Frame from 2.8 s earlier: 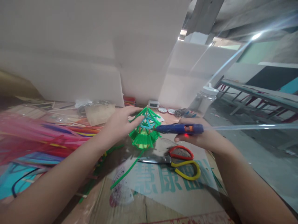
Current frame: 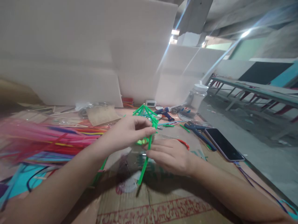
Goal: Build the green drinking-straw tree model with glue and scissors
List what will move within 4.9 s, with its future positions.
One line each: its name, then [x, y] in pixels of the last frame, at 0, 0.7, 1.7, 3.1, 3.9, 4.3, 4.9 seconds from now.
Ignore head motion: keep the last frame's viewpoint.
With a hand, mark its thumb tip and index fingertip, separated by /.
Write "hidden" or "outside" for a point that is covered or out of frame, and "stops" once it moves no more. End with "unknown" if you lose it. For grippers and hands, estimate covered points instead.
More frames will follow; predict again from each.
green straw tree model: [145, 118] [145, 118] [142, 127] stops
long green straw: [147, 157] [156, 129] [157, 131] [150, 127] [148, 129] stops
left hand: [156, 129]/[152, 136] [145, 112]/[143, 113] [143, 111]/[144, 107] [144, 111]/[144, 107] [144, 111]/[144, 107] [146, 113]/[144, 107] [146, 112]/[144, 108]
right hand: [155, 159]/[146, 159] [150, 119]/[151, 124] [148, 113]/[149, 118] [153, 122]/[157, 132] [148, 126]/[152, 135] [148, 126]/[152, 135] [148, 128]/[149, 135]

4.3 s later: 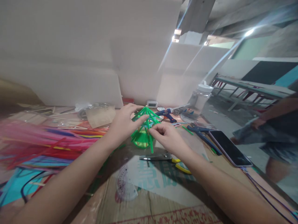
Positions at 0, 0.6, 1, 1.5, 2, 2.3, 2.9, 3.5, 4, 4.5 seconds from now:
left hand: [147, 115]/[145, 109] [147, 115]/[145, 110] [144, 113]/[144, 109] [145, 115]/[146, 109] [145, 115]/[148, 109] [145, 115]/[147, 109] [144, 113]/[144, 109] [142, 114]/[139, 108] [137, 110]/[135, 112] [142, 121]/[143, 118]
right hand: [150, 130]/[154, 139] [149, 132]/[150, 139] [158, 120]/[160, 127] [146, 115]/[145, 119] [147, 115]/[146, 121] [147, 114]/[148, 121] [150, 115]/[151, 122] [158, 117]/[158, 120] [158, 112]/[158, 115] [158, 118]/[157, 120]

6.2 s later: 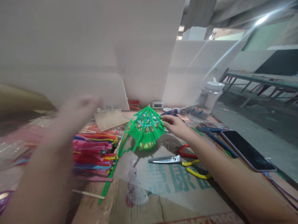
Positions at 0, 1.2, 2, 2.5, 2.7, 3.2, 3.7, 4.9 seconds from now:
green straw tree model: [147, 129] [144, 130] [154, 129] [158, 132] [159, 132] [159, 131] [157, 127] [157, 126]
red and yellow scissors: [181, 161] [181, 161] [181, 161] [181, 161] [181, 161] [181, 161] [181, 161] [199, 146]
right hand: [160, 122]/[157, 120] [157, 144]/[159, 147] [164, 137]/[163, 141] [171, 136]/[170, 139] [181, 129]/[183, 137] [171, 134]/[170, 139] [184, 152]/[181, 151] [198, 157]/[193, 147]

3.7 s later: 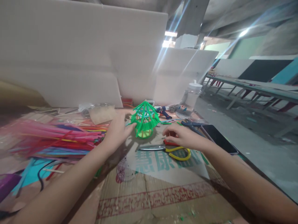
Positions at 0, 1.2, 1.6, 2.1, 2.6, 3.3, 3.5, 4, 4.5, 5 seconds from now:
red and yellow scissors: [165, 148] [179, 135] [170, 130] [168, 128] [168, 128] [169, 131] [175, 142] [161, 152] stops
left hand: [134, 123]/[131, 116] [143, 127]/[142, 132] [143, 127]/[142, 132] [143, 127]/[141, 132] [143, 128]/[141, 133] [141, 130]/[137, 136] [127, 130]/[119, 137] [128, 118]/[129, 115] [144, 106]/[141, 102] [128, 99]/[137, 101]
right hand: [165, 139]/[163, 138] [175, 141]/[173, 135] [167, 136]/[167, 132] [164, 136]/[166, 131] [164, 135]/[165, 132] [166, 139]/[167, 136] [169, 151]/[167, 144] [166, 151]/[160, 147] [162, 111]/[162, 115] [160, 124]/[155, 123]

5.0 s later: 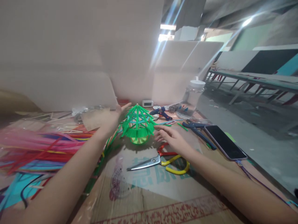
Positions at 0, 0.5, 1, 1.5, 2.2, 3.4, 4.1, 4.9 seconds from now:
green straw tree model: [138, 124] [139, 126] [140, 127] [138, 126] [138, 127] [137, 127] [142, 128] [139, 132]
left hand: [121, 103]/[133, 104] [130, 113]/[129, 114] [135, 122]/[135, 123] [129, 107]/[132, 105] [135, 110]/[137, 108] [125, 105]/[123, 108] [135, 117]/[137, 113] [139, 110]/[141, 108]
right hand: [158, 130]/[153, 128] [158, 133]/[160, 135] [156, 135]/[155, 133] [157, 110]/[155, 111] [142, 109]/[137, 107] [147, 105]/[148, 106] [150, 112]/[148, 111] [148, 109]/[144, 109]

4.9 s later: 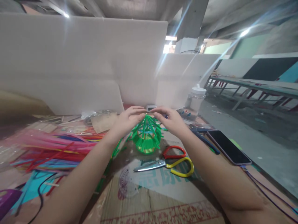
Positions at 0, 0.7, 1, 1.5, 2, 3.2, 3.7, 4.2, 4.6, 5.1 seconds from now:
green straw tree model: [147, 134] [147, 134] [147, 134] [147, 135] [146, 135] [148, 136] [146, 141] [145, 145] [145, 145] [145, 148]
short green straw piece: hidden hidden hidden hidden hidden [174, 113] [163, 122] [154, 129] [151, 132] [148, 136]
left hand: [146, 114]/[147, 112] [148, 115]/[149, 115] [147, 113]/[150, 112] [148, 116]/[149, 115] [122, 129]/[121, 131] [145, 114]/[148, 112] [148, 120]/[146, 120] [144, 123]/[145, 120] [145, 124]/[146, 122] [147, 123]/[146, 124]
right hand: [154, 113]/[150, 113] [152, 118]/[152, 118] [153, 120]/[153, 119] [153, 121]/[152, 120] [160, 116]/[159, 115] [172, 119]/[171, 116] [161, 131]/[164, 132] [155, 139]/[159, 144] [154, 141]/[156, 147] [151, 144]/[153, 149]

